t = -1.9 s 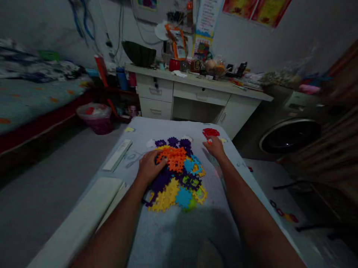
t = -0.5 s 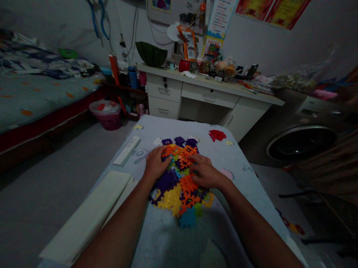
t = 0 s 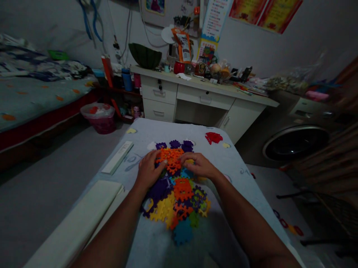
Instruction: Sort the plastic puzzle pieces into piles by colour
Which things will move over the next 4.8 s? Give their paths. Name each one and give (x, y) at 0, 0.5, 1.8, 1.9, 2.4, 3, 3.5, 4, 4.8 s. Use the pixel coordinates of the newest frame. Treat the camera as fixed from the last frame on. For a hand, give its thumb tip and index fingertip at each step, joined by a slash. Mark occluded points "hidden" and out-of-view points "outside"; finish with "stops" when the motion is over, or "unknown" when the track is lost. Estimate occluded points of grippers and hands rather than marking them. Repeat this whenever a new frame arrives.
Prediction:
bunch of red puzzle pieces: (213, 137) (210, 135) (191, 157) (189, 162) (189, 165) (189, 165) hidden hidden hidden
red puzzle piece: hidden hidden (215, 139) (215, 139) (213, 137) (207, 144) hidden hidden hidden
left hand: (165, 160)/(161, 152) (165, 162)/(162, 153) (164, 159)/(162, 153) (164, 159)/(162, 153) (165, 162)/(162, 153) (165, 162)/(162, 153) (163, 158)/(163, 153) (163, 161)/(161, 154) (170, 167)/(172, 156)
right hand: (185, 165)/(181, 165) (204, 140)/(213, 130) (188, 169)/(185, 150) (187, 174)/(182, 153) (210, 138)/(215, 133) (204, 149)/(203, 143) (179, 171)/(176, 161) (190, 173)/(185, 170) (192, 164)/(186, 161)

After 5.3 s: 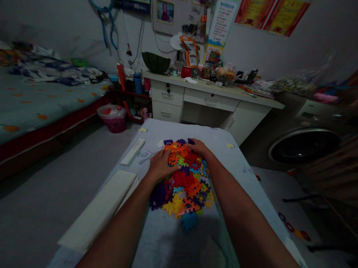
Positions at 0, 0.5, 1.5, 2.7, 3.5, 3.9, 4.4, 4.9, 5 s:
pile of multicoloured plastic puzzle pieces: (182, 179) (183, 182) (186, 181) (184, 182) (185, 174) (187, 162) (185, 167) stops
left hand: (178, 165)/(171, 150) (180, 167)/(180, 149) (186, 185)/(179, 155) (170, 227)/(171, 178) (177, 196)/(177, 169) (182, 163)/(180, 149) (181, 148)/(175, 140) (187, 146)/(183, 143) (188, 147)/(185, 144)

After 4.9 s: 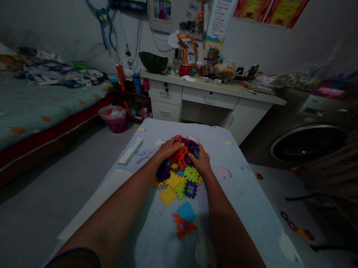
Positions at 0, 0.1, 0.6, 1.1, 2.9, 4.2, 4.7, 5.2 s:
pile of multicoloured plastic puzzle pieces: (180, 167) (181, 167) (181, 172) (182, 173) (182, 175) (185, 176) (189, 179) (187, 179)
left hand: (184, 144)/(180, 142) (185, 146)/(183, 143) (183, 153)/(182, 146) (171, 190)/(169, 156) (186, 138)/(186, 137) (184, 188)/(177, 158) (190, 179)/(202, 160) (175, 228)/(172, 177)
right hand: (188, 154)/(197, 143) (187, 155)/(194, 141) (185, 159)/(186, 147) (193, 187)/(193, 157) (184, 143)/(187, 138) (194, 163)/(198, 154) (204, 165)/(202, 153) (203, 180)/(210, 164)

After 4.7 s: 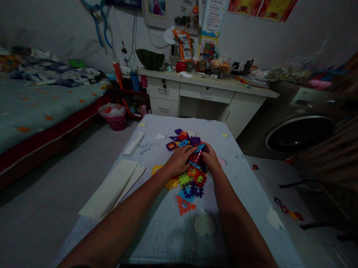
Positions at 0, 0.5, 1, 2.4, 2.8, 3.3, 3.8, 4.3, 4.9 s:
left hand: (188, 165)/(199, 148) (177, 205)/(172, 164) (177, 186)/(174, 158) (177, 140)/(171, 139) (187, 149)/(185, 142) (195, 157)/(199, 146) (173, 190)/(173, 158) (179, 176)/(179, 154) (176, 164)/(171, 149)
right hand: (201, 153)/(199, 143) (200, 166)/(207, 153) (188, 169)/(195, 152) (203, 158)/(204, 149) (199, 159)/(203, 150) (200, 160)/(205, 149) (205, 157)/(206, 154) (199, 160)/(199, 154) (191, 164)/(191, 156)

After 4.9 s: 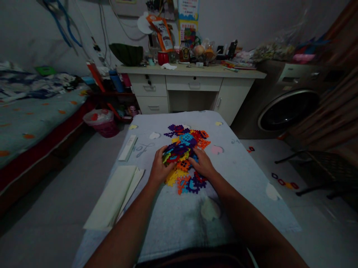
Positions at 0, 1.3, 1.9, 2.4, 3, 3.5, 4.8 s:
pile of multicoloured plastic puzzle pieces: (183, 157) (183, 156) (183, 159) (182, 164) (182, 164) (181, 167) (183, 167)
left hand: (174, 161)/(167, 147) (177, 165)/(168, 144) (167, 155)/(157, 143) (167, 155)/(158, 144) (168, 155)/(160, 144) (168, 156)/(159, 145) (171, 159)/(161, 145)
right hand: (190, 158)/(189, 150) (189, 141)/(187, 138) (180, 130)/(178, 131) (169, 135)/(171, 123) (171, 140)/(169, 140) (167, 139)/(165, 132) (188, 153)/(184, 150)

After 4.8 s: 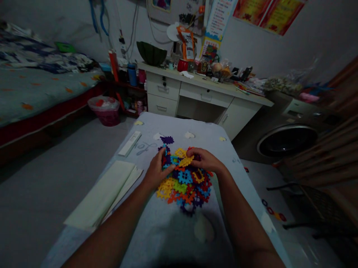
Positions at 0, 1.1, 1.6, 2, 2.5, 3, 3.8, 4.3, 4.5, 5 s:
pile of multicoloured plastic puzzle pieces: (184, 176) (187, 174) (184, 172) (182, 172) (186, 173) (185, 172) (186, 168) (185, 168) stops
left hand: (174, 166)/(166, 148) (180, 164)/(181, 139) (166, 194)/(164, 159) (174, 184)/(174, 158) (174, 159)/(175, 145) (170, 158)/(165, 146) (179, 164)/(181, 151) (180, 186)/(176, 156) (176, 189)/(172, 161) (178, 188)/(173, 162)
right hand: (192, 163)/(188, 159) (188, 157)/(188, 147) (189, 145)/(193, 141) (176, 153)/(179, 146) (189, 149)/(186, 148) unknown

